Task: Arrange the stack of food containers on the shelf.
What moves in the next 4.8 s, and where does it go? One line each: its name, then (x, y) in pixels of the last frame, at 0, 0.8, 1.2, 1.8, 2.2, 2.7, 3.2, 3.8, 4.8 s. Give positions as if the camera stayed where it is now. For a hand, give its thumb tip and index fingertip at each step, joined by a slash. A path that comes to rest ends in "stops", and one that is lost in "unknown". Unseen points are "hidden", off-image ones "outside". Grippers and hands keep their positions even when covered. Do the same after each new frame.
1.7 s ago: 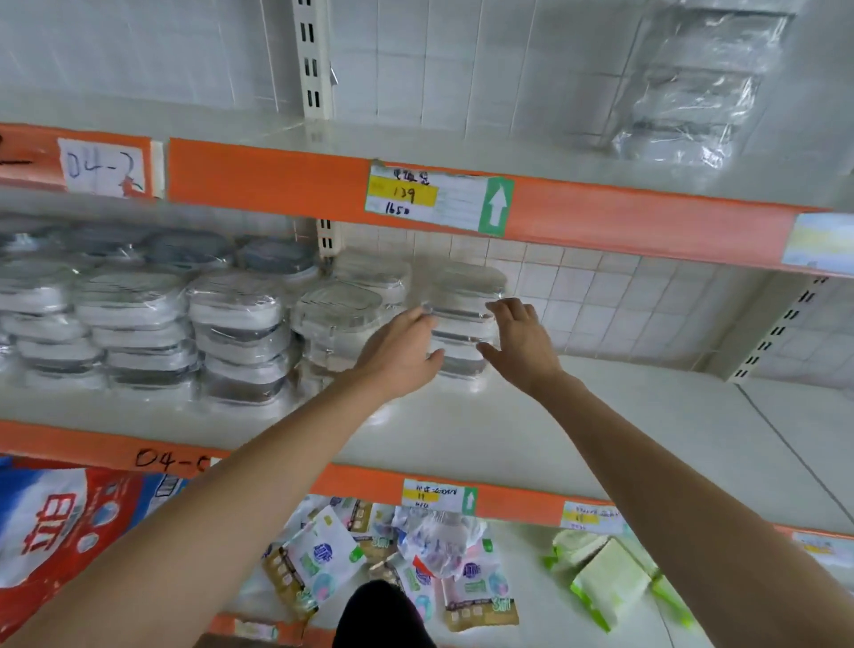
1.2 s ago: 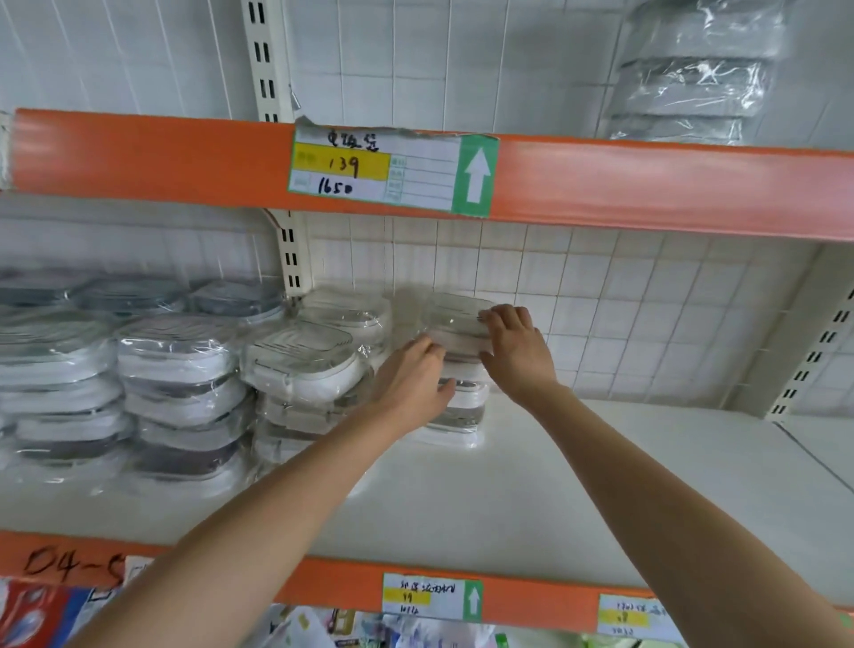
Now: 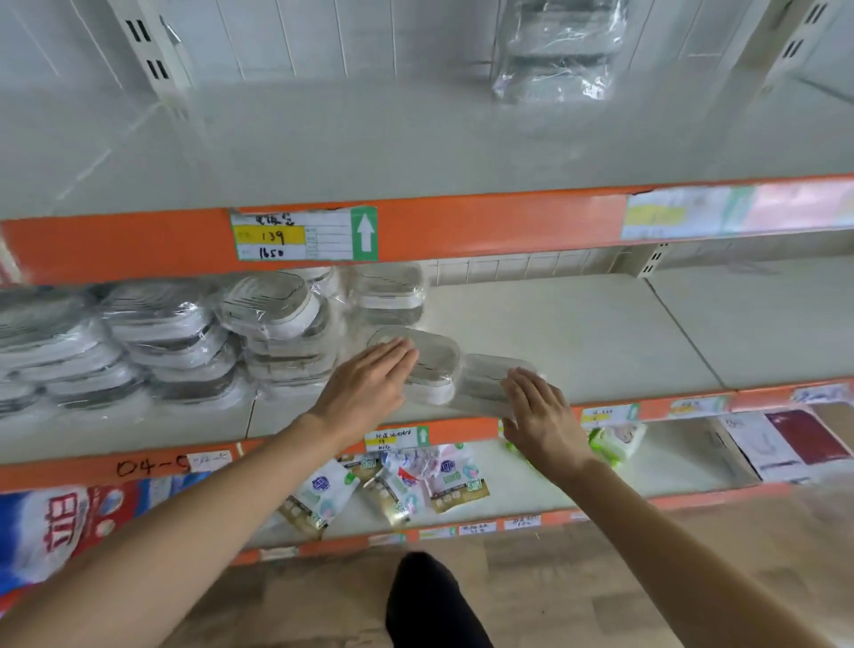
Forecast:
wrapped container with gray-green lid: (494, 382) (672, 135) (585, 91) (574, 100) (590, 117) stops
wrapped container with gray-green lid: (418, 363) (449, 35) (428, 90) (440, 7) (599, 37) (587, 50) (596, 47) outside (611, 41)
left hand: (384, 416)/(401, 361) (390, 166)/outside (426, 146)/(407, 62) (448, 53)/outside (607, 70)/outside (561, 83)/(532, 74) (562, 107)/(527, 95) (522, 108)/(497, 90) (261, 475)/(261, 442)
right hand: (521, 435)/(517, 391) (727, 275)/(754, 149) (629, 167)/(619, 97) (582, 135)/(569, 67) (613, 86)/outside (606, 73)/outside (631, 77)/(637, 33) (626, 62)/(613, 8) (394, 458)/(376, 381)

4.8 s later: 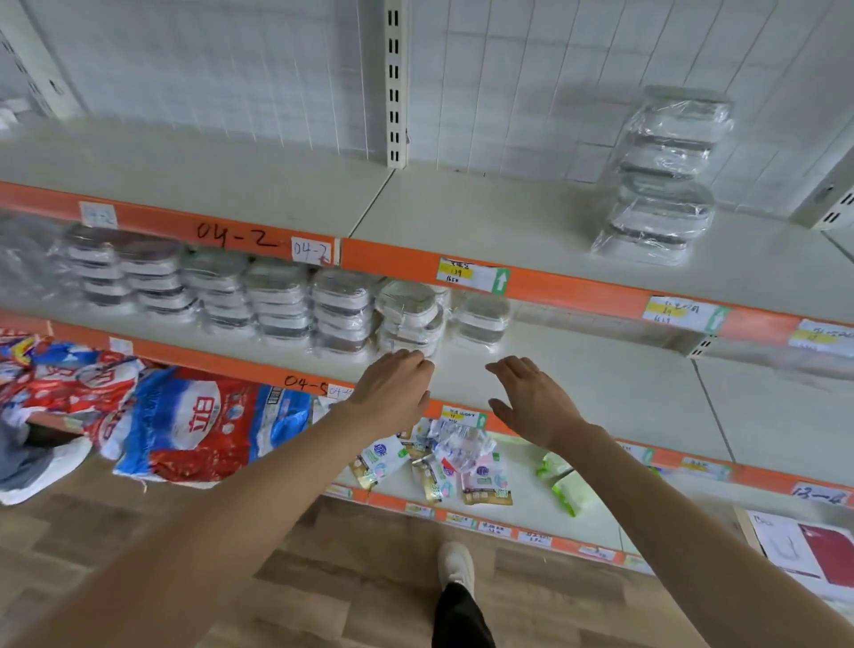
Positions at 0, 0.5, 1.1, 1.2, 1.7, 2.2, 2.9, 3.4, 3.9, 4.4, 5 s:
wrapped container with gray-green lid: (483, 313) (483, 313) (486, 311) (500, 315) (538, 373) (546, 396) (629, 355) (720, 221) (686, 160) (683, 186) (683, 186)
wrapped container with gray-green lid: (479, 337) (479, 337) (485, 339) (489, 340) (491, 369) (492, 401) (537, 328) (613, 191) (612, 114) (699, 133) (684, 144)
left hand: (431, 379)/(429, 367) (460, 372)/(464, 356) (474, 338)/(473, 317) (483, 348)/(479, 320) (483, 389)/(482, 355) (480, 421)/(486, 374) (523, 376)/(524, 292) (612, 234)/(610, 142) (631, 133)/(591, 70) (712, 152)/(697, 100) (667, 176)/(643, 168)
right hand: (487, 395)/(485, 357) (489, 362)/(498, 333) (494, 320)/(504, 299) (510, 326)/(520, 311) (530, 392)/(556, 372) (539, 426)/(560, 388) (612, 398)/(661, 335) (692, 268)/(744, 191) (668, 182)/(679, 135) (729, 155)/(742, 92) (707, 164)/(741, 109)

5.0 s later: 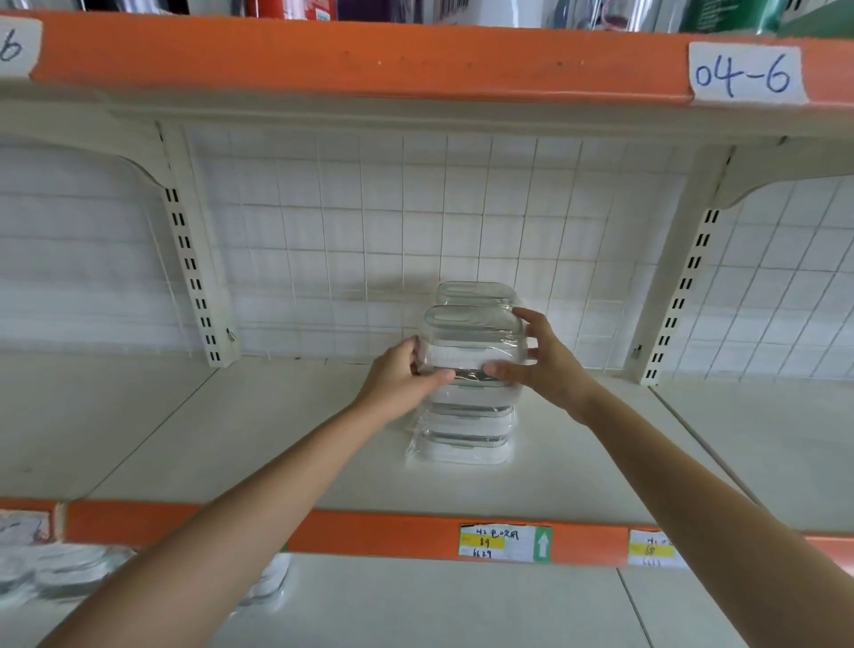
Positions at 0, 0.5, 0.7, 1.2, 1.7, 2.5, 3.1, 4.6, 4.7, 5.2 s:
wrapped white container with clear lid: (234, 537) (234, 537) (234, 537) (234, 537) (234, 537) (234, 537) (224, 533) outside (215, 607) (291, 453)
wrapped white container with clear lid: (247, 556) (247, 556) (247, 556) (247, 556) (247, 556) (247, 556) (247, 556) (79, 623) (60, 580) (209, 449)
left hand: (453, 379)/(431, 371) (458, 374)/(434, 368) (450, 376)/(432, 372) (420, 384)/(404, 350) (212, 495)/(222, 452) outside (176, 612)/(175, 592) outside/(29, 624) outside/(38, 544) (216, 483)/(218, 414)
right hand: (485, 367)/(509, 308) (493, 380)/(513, 316) (488, 375)/(508, 316) (447, 370)/(457, 317) (263, 480)/(277, 413) outside/(176, 623) (209, 566)/(252, 489) outside/(260, 610) outside/(264, 565) (294, 495)/(338, 414)

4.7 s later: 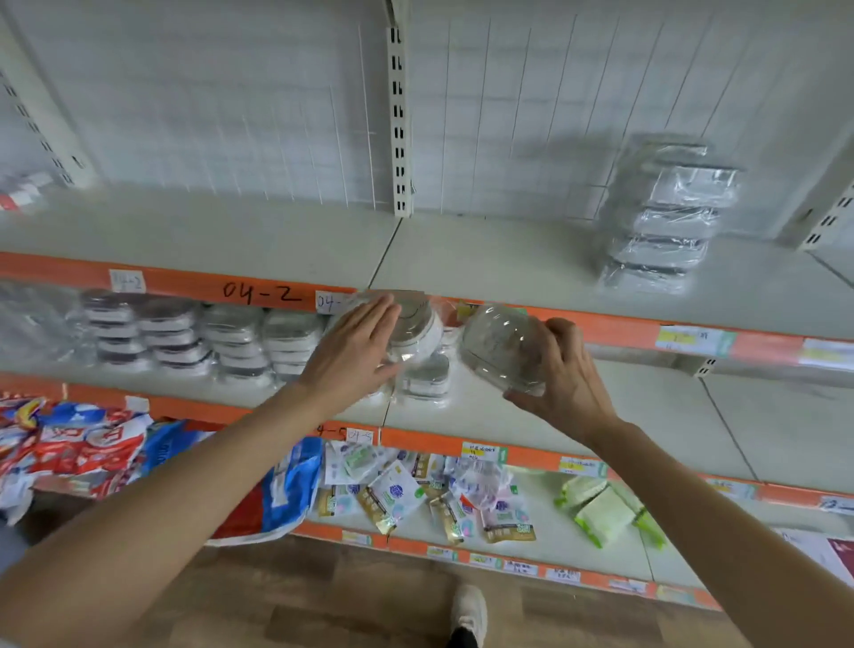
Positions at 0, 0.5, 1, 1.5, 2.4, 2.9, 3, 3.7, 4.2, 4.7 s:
wrapped white container with clear lid: (504, 347) (517, 268) (510, 247) (520, 230) (517, 235) (518, 232) (520, 235) (502, 247) (507, 246) (536, 238)
wrapped white container with clear lid: (396, 325) (448, 263) (432, 247) (437, 242) (427, 244) (437, 251) (426, 253) (503, 225) (504, 222) (536, 213)
left hand: (402, 362)/(393, 295) (466, 283)/(458, 234) (453, 264)/(427, 213) (438, 261)/(425, 212) (441, 196)/(412, 226) (429, 263)/(429, 227) (435, 262)/(427, 222) (507, 228)/(500, 191) (498, 238)/(482, 190) (521, 223)/(517, 212)
right hand: (510, 405)/(532, 328) (521, 298)/(546, 243) (498, 266)/(511, 222) (516, 248)/(524, 207) (521, 246)/(538, 231) (520, 245)/(536, 228) (522, 248)/(537, 231) (533, 234)/(533, 189) (527, 226)/(524, 197) (570, 210)/(556, 189)

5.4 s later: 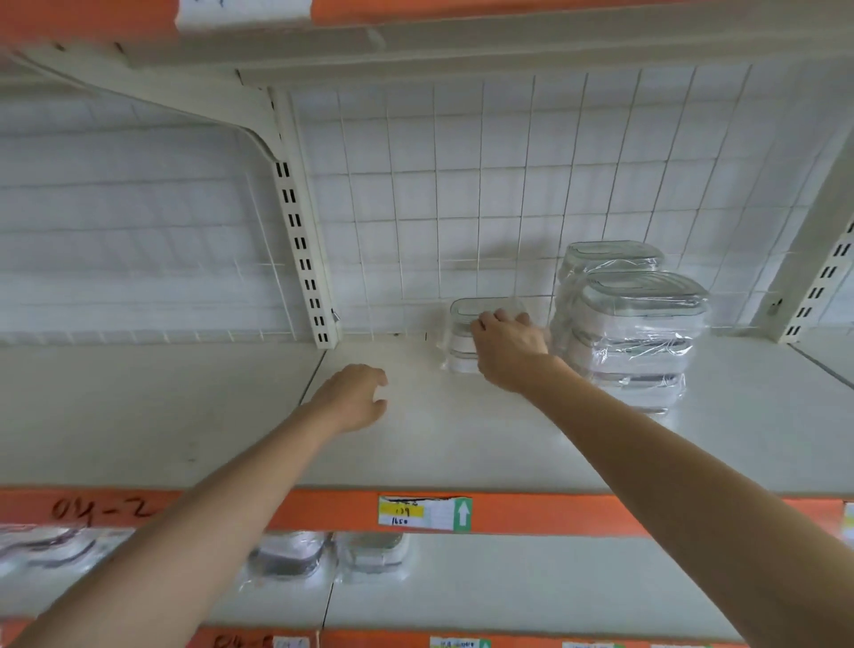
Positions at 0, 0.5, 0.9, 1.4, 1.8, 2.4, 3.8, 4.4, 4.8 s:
wrapped white container with clear lid: (374, 542) (374, 542) (374, 542) (374, 542) (365, 533) (474, 641) (397, 417) (388, 403) (341, 427)
wrapped white container with clear lid: (374, 565) (374, 565) (374, 565) (374, 565) (374, 565) (397, 581) (315, 403) (311, 381) (284, 384)
left hand: (384, 395)/(384, 375) (234, 565)/(249, 531) outside outside/(274, 633) (330, 598)/(327, 576) (403, 621)/(388, 551) (331, 428)/(317, 370) (320, 399)/(306, 354) (294, 404)/(279, 359)
right hand: (485, 347)/(475, 321) (351, 547)/(349, 502) outside/(337, 633) (356, 642)/(368, 578) (369, 570)/(384, 506) outside/(499, 617) (406, 463)/(408, 381) (367, 388)/(392, 374) (381, 413)/(325, 383)

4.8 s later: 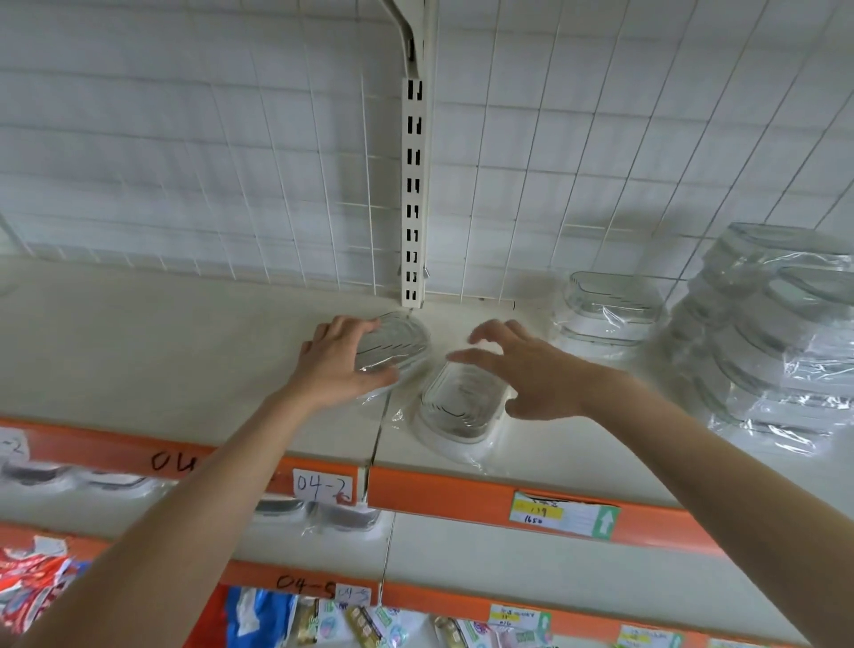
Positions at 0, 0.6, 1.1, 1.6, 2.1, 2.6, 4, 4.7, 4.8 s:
wrapped white container with clear lid: (600, 337) (600, 337) (600, 337) (600, 337) (600, 337) (600, 337) (638, 341) (757, 370) (757, 370)
wrapped white container with clear lid: (610, 302) (610, 302) (610, 302) (610, 302) (610, 302) (610, 302) (638, 316) (735, 337) (735, 337)
wrapped white container with clear lid: (462, 405) (529, 401) (614, 273) (623, 286) (623, 286) (623, 286) (629, 289) (655, 289) (655, 289)
wrapped white container with clear lid: (388, 347) (428, 348) (504, 333) (652, 245) (648, 239) (642, 236) (646, 244) (665, 244) (665, 244)
left hand: (398, 370)/(376, 316) (430, 386)/(414, 321) (494, 370)/(489, 308) (651, 268)/(627, 215) (634, 276)/(581, 210) (613, 298)/(581, 259) (604, 335)/(568, 307) (487, 360)/(478, 338) (473, 375)/(464, 352)
right hand: (507, 396)/(445, 354) (537, 435)/(529, 361) (642, 293)/(622, 264) (744, 238)/(704, 196) (665, 261)/(649, 211) (651, 257)/(644, 211) (656, 278)/(653, 226) (568, 336)/(552, 303) (552, 374)/(531, 344)

